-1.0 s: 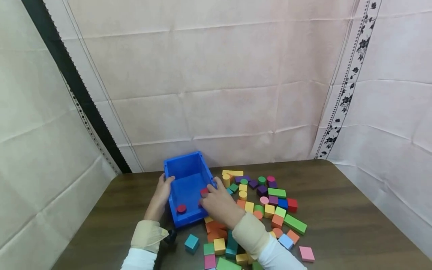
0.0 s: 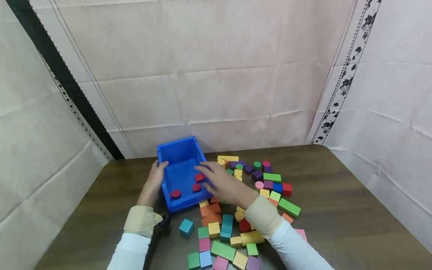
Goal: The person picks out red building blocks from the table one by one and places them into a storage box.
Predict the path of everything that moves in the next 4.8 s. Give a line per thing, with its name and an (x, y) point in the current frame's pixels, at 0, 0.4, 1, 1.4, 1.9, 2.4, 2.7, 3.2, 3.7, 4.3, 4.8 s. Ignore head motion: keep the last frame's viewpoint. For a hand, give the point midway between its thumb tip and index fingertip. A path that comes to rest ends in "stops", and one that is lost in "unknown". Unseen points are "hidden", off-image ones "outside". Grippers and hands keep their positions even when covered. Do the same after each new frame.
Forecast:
small red cylinder block: hidden (251, 210) (251, 210) (251, 210) (251, 210) (251, 210) (251, 213) hidden hidden (251, 212) (249, 200)
right hand: (198, 178) (207, 174) (226, 185) (244, 203) (253, 208) (254, 212) (252, 214) (251, 214) (252, 214) (251, 213) (248, 205)

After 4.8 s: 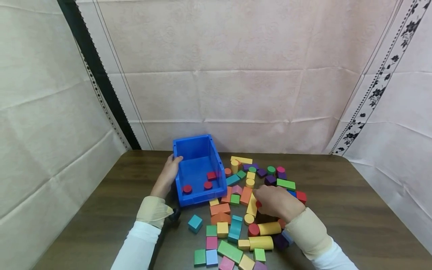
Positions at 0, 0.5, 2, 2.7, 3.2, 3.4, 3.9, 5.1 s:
small red cylinder block: (259, 204) (254, 200) (250, 199) (248, 197) (239, 192) (236, 190) (229, 183) (213, 180)
right hand: (258, 209) (251, 205) (250, 201) (244, 202) (234, 195) (232, 192) (225, 186) (208, 183)

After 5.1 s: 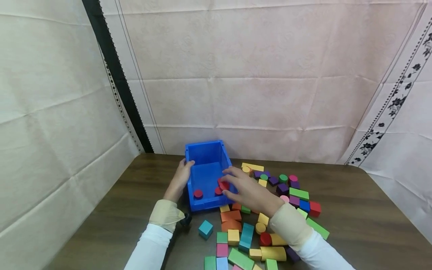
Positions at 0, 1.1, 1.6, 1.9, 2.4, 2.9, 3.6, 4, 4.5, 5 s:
small red cylinder block: (225, 184) (215, 178) (211, 175) (210, 178) (209, 181) (209, 182) (209, 184) stops
right hand: (220, 188) (211, 181) (206, 177) (206, 180) stops

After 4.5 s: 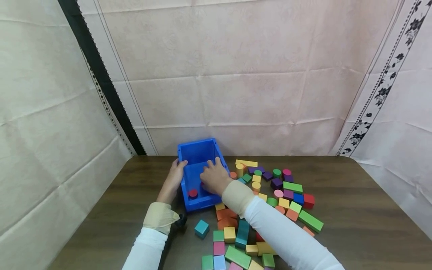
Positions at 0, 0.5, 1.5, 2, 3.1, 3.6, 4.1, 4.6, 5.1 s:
right hand: (200, 182) (200, 182) (198, 183) (199, 182) (220, 192) (223, 189) (226, 181) (236, 194) (256, 225)

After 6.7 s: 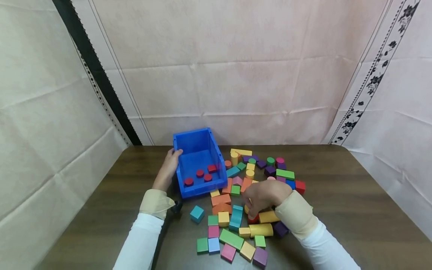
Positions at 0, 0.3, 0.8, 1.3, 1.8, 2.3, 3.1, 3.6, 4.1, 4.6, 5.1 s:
tall red cylinder block: (253, 219) (254, 219) (250, 216) (243, 198) (226, 179) (221, 177) (215, 173) (210, 172) (205, 168) (202, 165) (198, 163)
right hand: (250, 215) (251, 218) (251, 212) (238, 201) (221, 181) (218, 179) (212, 176) (206, 174) (202, 169) (199, 167) (194, 162)

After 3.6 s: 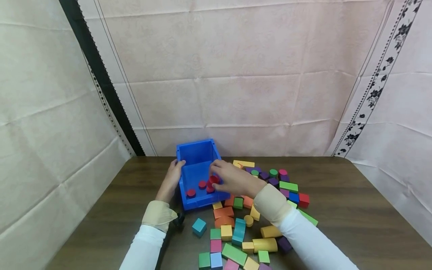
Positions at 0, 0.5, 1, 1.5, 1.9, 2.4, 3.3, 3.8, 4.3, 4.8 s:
tall red cylinder block: (213, 181) (208, 177) (205, 175) (201, 172) (201, 172) (200, 174) (200, 177) stops
right hand: (209, 184) (205, 179) (202, 177) (197, 172) (196, 172) (195, 171) (195, 173) (195, 174) (199, 176) (198, 177)

